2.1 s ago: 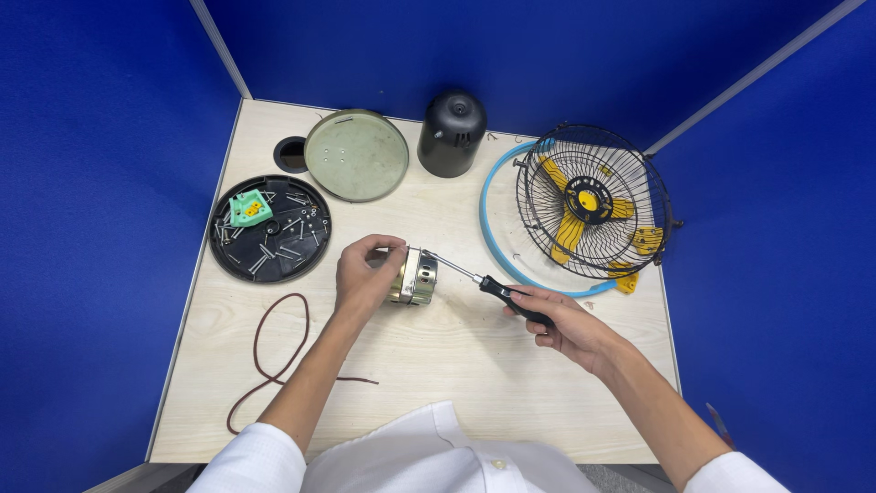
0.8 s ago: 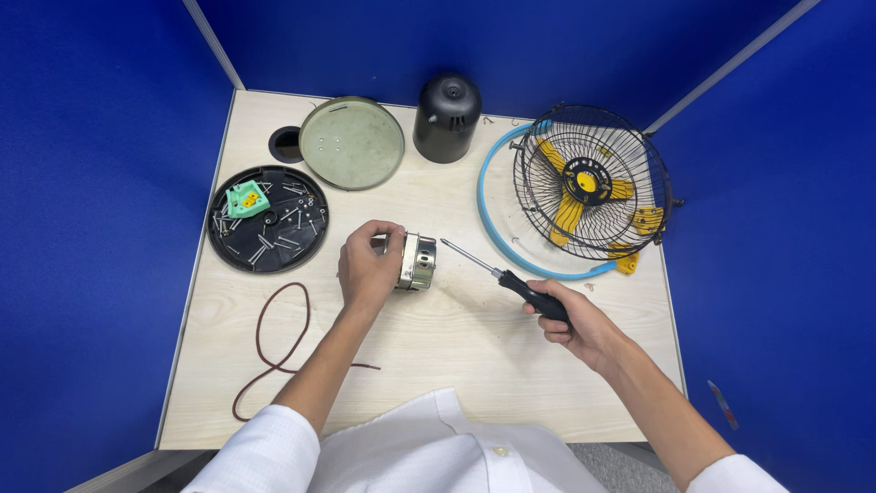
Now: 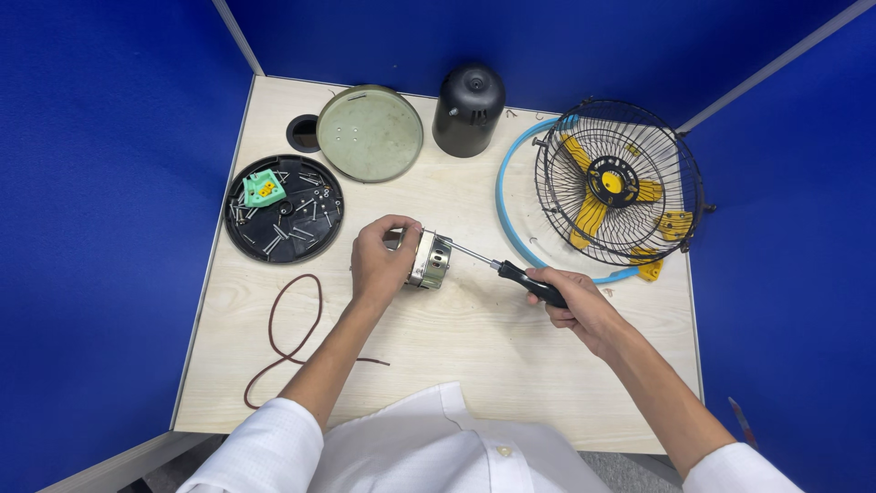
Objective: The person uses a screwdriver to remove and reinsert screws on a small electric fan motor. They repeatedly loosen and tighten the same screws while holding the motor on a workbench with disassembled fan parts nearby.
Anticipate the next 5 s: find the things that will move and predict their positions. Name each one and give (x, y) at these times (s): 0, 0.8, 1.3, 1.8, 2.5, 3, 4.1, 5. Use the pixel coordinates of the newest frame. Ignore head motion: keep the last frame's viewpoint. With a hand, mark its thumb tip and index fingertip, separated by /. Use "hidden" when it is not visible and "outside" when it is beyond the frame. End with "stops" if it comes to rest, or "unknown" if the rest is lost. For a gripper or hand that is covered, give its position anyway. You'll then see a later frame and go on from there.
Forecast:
left hand: (416, 229)/(416, 228) (437, 238)/(413, 234) (437, 237)/(416, 234) (420, 224)/(422, 224) (430, 230)/(418, 235) (434, 236)/(419, 233) stops
right hand: (533, 272)/(532, 290) (532, 267)/(530, 285) (529, 269)/(526, 285) (540, 269)/(516, 281) (541, 277)/(519, 287) (547, 282)/(526, 285) (542, 277)/(523, 280) (536, 280)/(521, 291)

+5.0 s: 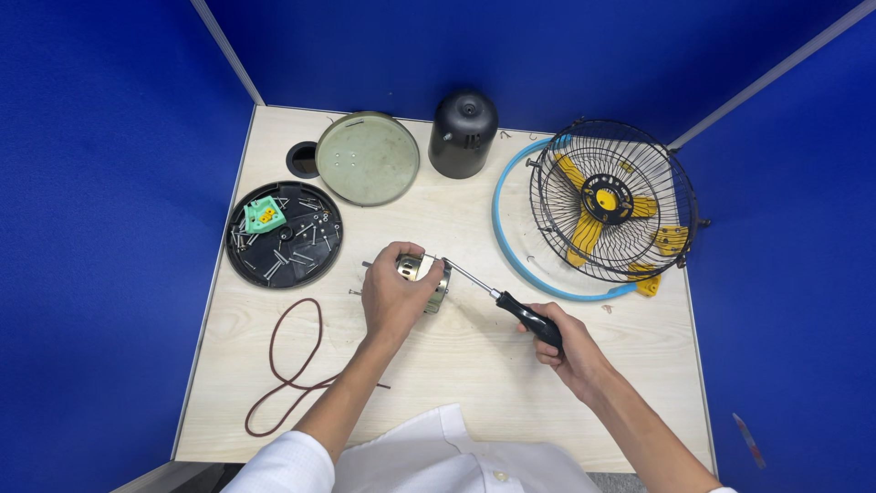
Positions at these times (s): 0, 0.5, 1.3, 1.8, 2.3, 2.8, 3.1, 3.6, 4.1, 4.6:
left hand: (442, 266)/(420, 258) (442, 264)/(419, 258) (441, 263)/(422, 255) (436, 264)/(418, 257) (436, 264)/(418, 258) (416, 258)/(417, 255) (416, 256)/(417, 256) stops
right hand: (540, 305)/(525, 316) (526, 308)/(520, 315) (528, 306)/(531, 295) (528, 284)/(521, 322) (525, 276)/(512, 293) (529, 295)/(513, 325) (526, 294)/(509, 320) (520, 296)/(526, 324) (517, 304)/(515, 316) (520, 295)/(527, 321)

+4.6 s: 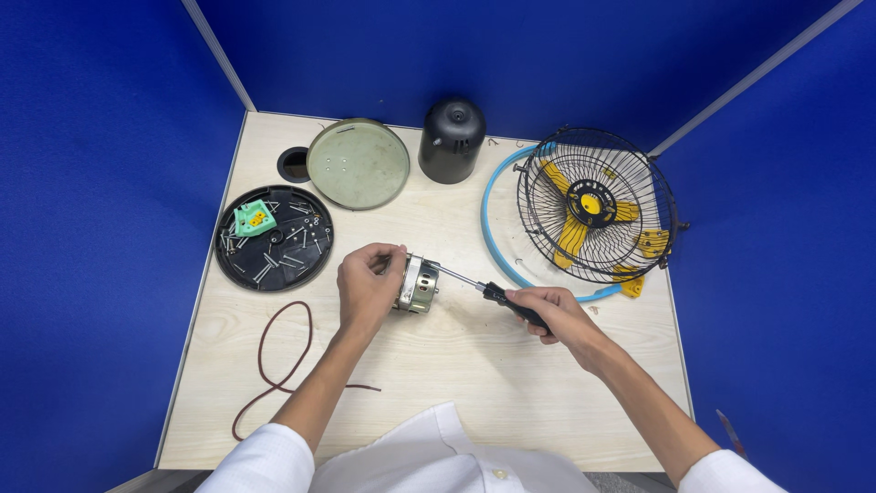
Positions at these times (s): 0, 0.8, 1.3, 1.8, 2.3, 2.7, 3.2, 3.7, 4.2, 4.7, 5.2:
black-handled screwdriver: (494, 292) (499, 286) (500, 290) (499, 289) (494, 292) (495, 293) (494, 296) (517, 285) (457, 257) (460, 266) (449, 252)
right hand: (506, 292)/(514, 318) (516, 290)/(508, 288) (518, 290)/(504, 285) (516, 297)/(511, 277) (507, 294)/(502, 300) (502, 309)/(499, 296) (498, 313)/(497, 302) (501, 302)/(511, 312) (440, 271)/(441, 276) (446, 282)/(445, 284) (434, 269)/(436, 271)

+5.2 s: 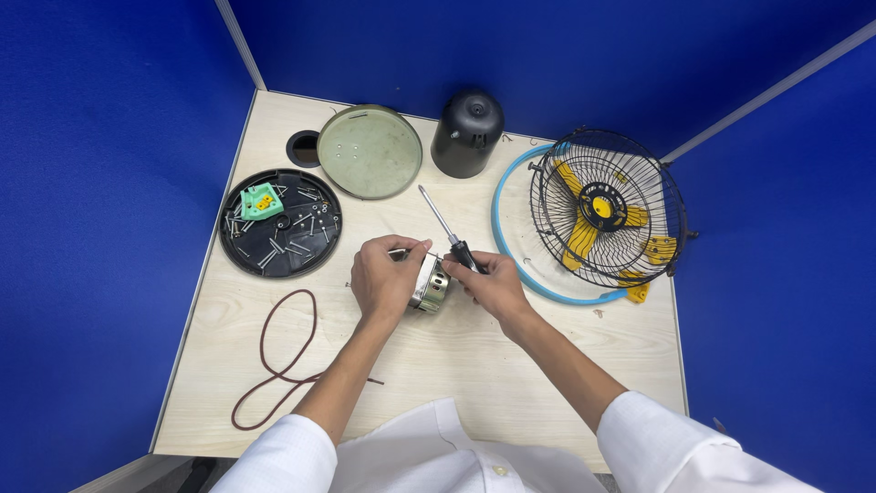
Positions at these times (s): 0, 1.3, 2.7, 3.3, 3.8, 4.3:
black-handled screwdriver: (461, 251) (468, 259) (486, 235) (472, 241) (468, 247) (477, 242)
long silver screw: (439, 259) (453, 283) (454, 252) (450, 253) (454, 259) (460, 255)
left hand: (429, 246)/(420, 253) (427, 251)/(418, 255) (446, 248)/(447, 257) (444, 245)/(451, 255) (447, 258)/(454, 259) (454, 257)/(462, 249)
right hand: (445, 267)/(446, 269) (457, 278)/(457, 282) (465, 254)/(464, 250) (456, 260)/(453, 262) (459, 268)/(460, 269) (465, 261)/(466, 270)

